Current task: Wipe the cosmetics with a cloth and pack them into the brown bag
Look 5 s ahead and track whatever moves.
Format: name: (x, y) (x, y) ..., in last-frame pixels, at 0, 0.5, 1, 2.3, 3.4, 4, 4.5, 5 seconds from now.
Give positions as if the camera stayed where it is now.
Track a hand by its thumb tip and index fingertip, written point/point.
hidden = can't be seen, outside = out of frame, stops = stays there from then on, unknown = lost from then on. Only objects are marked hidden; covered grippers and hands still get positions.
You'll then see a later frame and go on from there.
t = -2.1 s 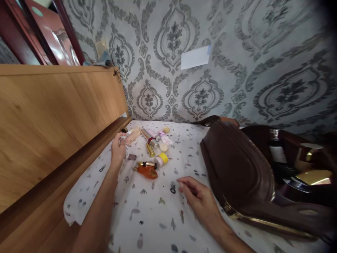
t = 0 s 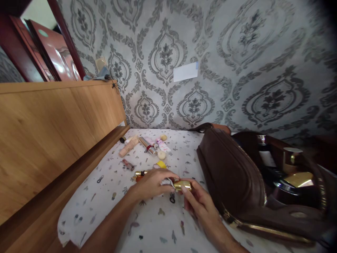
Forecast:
white cloth: (167, 183) (161, 179) (163, 182) (166, 186) (166, 187) (164, 184) (175, 185) (176, 183)
gold cosmetic tube: (182, 186) (184, 180) (184, 191) (181, 185) (183, 188) (181, 181) (183, 180) (188, 181)
left hand: (177, 187)/(181, 181) (172, 176)/(173, 171) (170, 178)/(171, 176) (176, 179)/(178, 174) (178, 178)/(177, 179) (172, 168)/(170, 161) (180, 178)/(181, 168) (179, 178)/(182, 172)
right hand: (181, 184)/(178, 184) (189, 180)/(185, 177) (180, 193)/(178, 194) (180, 189)/(176, 189) (188, 183)/(183, 197) (183, 186)/(184, 195) (184, 185)/(186, 197) (185, 185)/(184, 192)

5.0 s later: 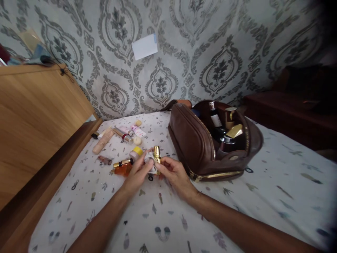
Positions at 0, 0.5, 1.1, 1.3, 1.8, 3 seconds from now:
gold cosmetic tube: (157, 159) (154, 162) (157, 169) (159, 167) (156, 167) (157, 160)
left hand: (151, 158)/(154, 151) (152, 158)/(151, 151) (155, 161)/(156, 158) (161, 172)/(160, 163) (151, 167)/(155, 154) (154, 163)/(156, 154)
right hand: (154, 164)/(157, 169) (155, 163)/(163, 164) (163, 155)/(164, 162) (160, 158)/(163, 164) (162, 156)/(164, 162) (155, 164)/(154, 162)

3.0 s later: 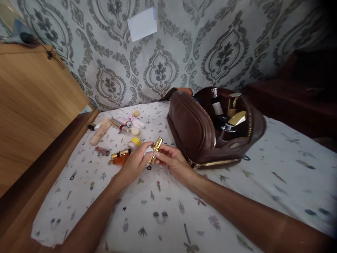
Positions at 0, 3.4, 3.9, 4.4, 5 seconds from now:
white cloth: (149, 155) (240, 129) (233, 130) (243, 117) hidden
left hand: (152, 152)/(155, 144) (229, 135)/(242, 141) (230, 126)/(236, 131) (252, 115)/(256, 119) (102, 131)/(105, 140)

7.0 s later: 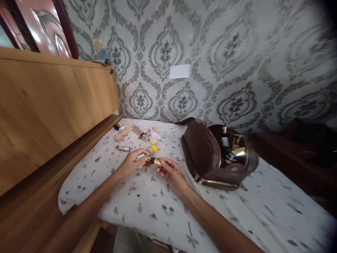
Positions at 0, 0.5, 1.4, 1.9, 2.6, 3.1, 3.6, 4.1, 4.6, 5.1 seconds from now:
white cloth: (141, 157) (161, 159) (166, 165) (164, 172) (161, 173) (163, 169) (165, 166) (163, 168) (160, 169) (159, 164)
gold tube with black band: (154, 162) (167, 170) (171, 164) (172, 161) (176, 165) (176, 159) (179, 161) (172, 165) (172, 168) (174, 168)
left hand: (148, 157)/(150, 156) (168, 158)/(167, 163) (169, 163)/(170, 162) (168, 157)/(170, 161) (168, 157)/(170, 161) (171, 161)/(165, 160) (166, 160)/(165, 154) (167, 158)/(169, 155) (164, 156)/(161, 166) (165, 159)/(166, 160)
right hand: (160, 160)/(158, 160) (161, 175)/(162, 176) (164, 171)/(165, 170) (169, 169)/(170, 161) (183, 158)/(179, 159) (173, 165)/(171, 161) (172, 167)/(174, 166) (168, 168)/(167, 163) (167, 172)/(168, 168) (167, 170)/(166, 166)

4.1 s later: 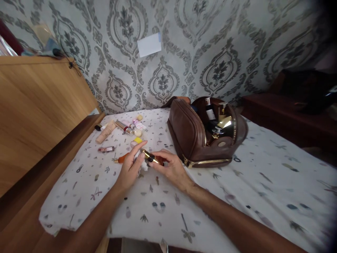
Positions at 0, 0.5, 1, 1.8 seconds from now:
left hand: (145, 152)/(149, 147) (141, 149)/(141, 161) (144, 152)/(146, 153) (143, 150)/(145, 146)

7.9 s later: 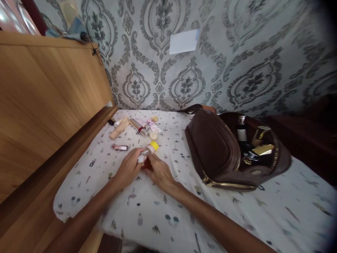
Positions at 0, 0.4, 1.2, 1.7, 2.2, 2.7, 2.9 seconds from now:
white cloth: (142, 156) (147, 158) (151, 152) (154, 153) stops
amber glass bottle: (147, 163) (151, 164) (161, 161) (167, 170) (172, 170) (168, 167) (167, 167)
left hand: (144, 157)/(147, 152) (148, 156)/(147, 160) (156, 148)/(155, 150) (161, 147)/(156, 156) (157, 156)/(155, 153) (156, 143)/(161, 150) (157, 141)/(159, 152)
right hand: (146, 168)/(144, 160) (148, 168)/(146, 162) (153, 164)/(154, 155) (158, 173)/(157, 170) (154, 171)/(160, 162) (157, 170)/(159, 161) (155, 173)/(157, 163)

